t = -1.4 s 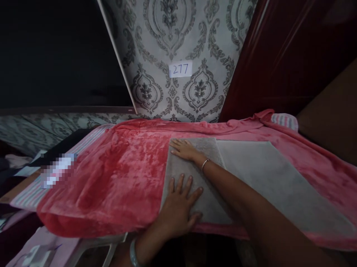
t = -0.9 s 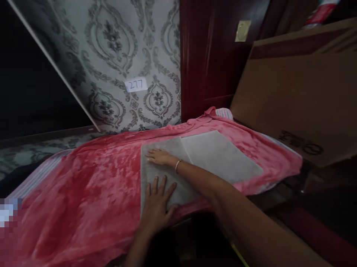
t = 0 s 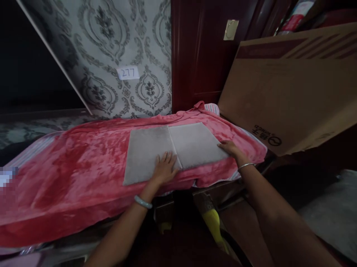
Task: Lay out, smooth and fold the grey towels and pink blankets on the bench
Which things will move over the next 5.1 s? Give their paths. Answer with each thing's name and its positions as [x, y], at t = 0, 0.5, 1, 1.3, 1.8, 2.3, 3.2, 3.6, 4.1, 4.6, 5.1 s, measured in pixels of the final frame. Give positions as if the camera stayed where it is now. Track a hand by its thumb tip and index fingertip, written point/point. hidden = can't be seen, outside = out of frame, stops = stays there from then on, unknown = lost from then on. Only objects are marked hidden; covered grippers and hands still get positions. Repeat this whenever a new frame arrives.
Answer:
grey towel: [174, 150] [167, 150] [157, 149] [155, 153] [158, 151] [154, 152] stops
left hand: [177, 167]/[175, 155] [178, 167]/[178, 157] [140, 148]/[140, 146] [150, 147]/[149, 141] [144, 152]/[146, 144] [143, 157]/[141, 144] [158, 150]/[160, 143] [152, 138]/[147, 132] [162, 140]/[163, 135] [166, 136]/[167, 130] [164, 136]/[164, 130]
right hand: [218, 145]/[216, 143] [196, 126]/[194, 129] [141, 163]/[137, 157] [166, 150]/[163, 144] [178, 155]/[180, 147] [167, 157]/[168, 145] [145, 179]/[138, 169] [145, 179]/[138, 169] [154, 167]/[149, 162] [156, 174]/[150, 162] [158, 173]/[152, 162]

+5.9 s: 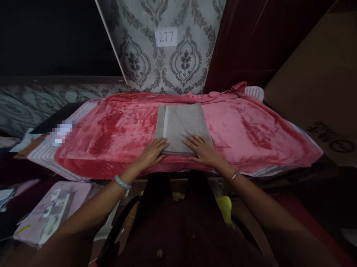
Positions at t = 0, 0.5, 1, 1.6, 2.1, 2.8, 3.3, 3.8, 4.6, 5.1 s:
grey towel: [182, 128] [182, 128] [182, 128] [182, 127] [178, 110] [184, 137] [183, 128] [180, 131] stops
left hand: [164, 155]/[169, 145] [160, 151]/[169, 144] [171, 146]/[176, 142] [172, 141]/[177, 137] [161, 145]/[154, 138] [152, 143]/[151, 138] [148, 120]/[148, 117] [149, 129]/[147, 126] [185, 131]/[182, 123] [170, 125]/[164, 118]
right hand: [187, 157]/[182, 141] [207, 154]/[201, 141] [207, 151]/[201, 142] [185, 143]/[178, 133] [184, 105]/[178, 103] [208, 118]/[206, 122] [216, 113]/[211, 116] [208, 129]/[206, 126] [189, 125]/[191, 118] [189, 124]/[191, 118]

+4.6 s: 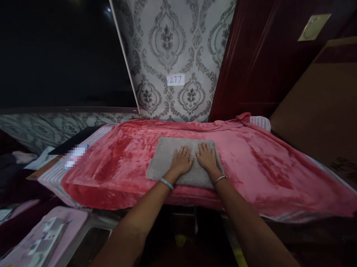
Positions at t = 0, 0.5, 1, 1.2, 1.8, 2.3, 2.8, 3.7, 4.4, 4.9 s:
left hand: [193, 159]/[190, 150] [178, 152]/[172, 144] [176, 151]/[176, 144] [176, 151]/[176, 144] [178, 155]/[176, 147] [176, 163]/[175, 155] [176, 163]/[175, 155] [168, 149]/[167, 143] [167, 149]/[167, 142] [166, 165]/[167, 157]
right hand: [197, 153]/[199, 146] [197, 152]/[199, 145] [177, 149]/[176, 143] [189, 148]/[192, 142] [207, 150]/[211, 144] [196, 167]/[200, 158] [209, 163]/[212, 154] [170, 148]/[170, 142] [198, 147]/[200, 141] [180, 170]/[183, 159]

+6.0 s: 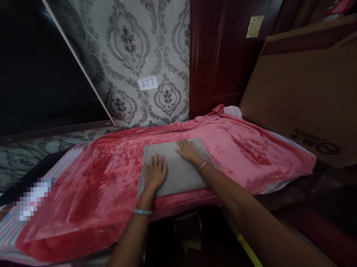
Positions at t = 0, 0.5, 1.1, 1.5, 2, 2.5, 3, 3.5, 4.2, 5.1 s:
grey towel: [176, 166] [176, 166] [176, 166] [176, 166] [176, 166] [176, 166] [176, 166] [176, 166] [179, 166] [193, 182]
left hand: [164, 166]/[163, 157] [165, 167]/[163, 158] [160, 164]/[153, 154] [162, 163]/[155, 156] [156, 158]/[156, 154] [164, 174]/[159, 165] [162, 176]/[160, 169] [168, 193]/[163, 176] [169, 180]/[174, 176] [174, 161]/[173, 157]
right hand: [176, 150]/[178, 143] [191, 146]/[196, 140] [155, 159]/[153, 153] [178, 151]/[179, 145] [187, 157]/[187, 148] [181, 174]/[182, 163] [210, 179]/[210, 165] [215, 183]/[212, 168] [216, 192]/[210, 187] [209, 189]/[208, 183]

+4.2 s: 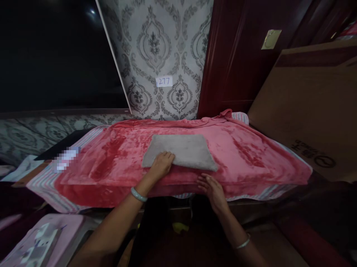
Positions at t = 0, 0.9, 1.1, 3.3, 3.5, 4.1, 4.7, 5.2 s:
grey towel: [180, 152] [190, 169] [196, 171] [248, 215] [278, 224] outside outside outside
left hand: [169, 161]/[174, 160] [176, 149]/[176, 146] unknown
right hand: [207, 176]/[203, 174] [202, 176]/[202, 172] [205, 182]/[203, 175] [314, 210]/[293, 199] outside unknown

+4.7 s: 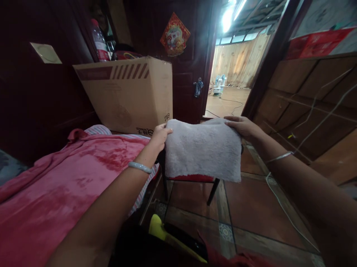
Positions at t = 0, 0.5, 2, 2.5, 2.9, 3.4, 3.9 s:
grey towel: [204, 148] [197, 152] [197, 152] [197, 152] hidden hidden hidden
left hand: [175, 131]/[174, 126] [190, 139]/[187, 122] [156, 180]/[156, 161] outside outside unknown
right hand: [223, 123]/[222, 119] [204, 134]/[201, 121] unknown

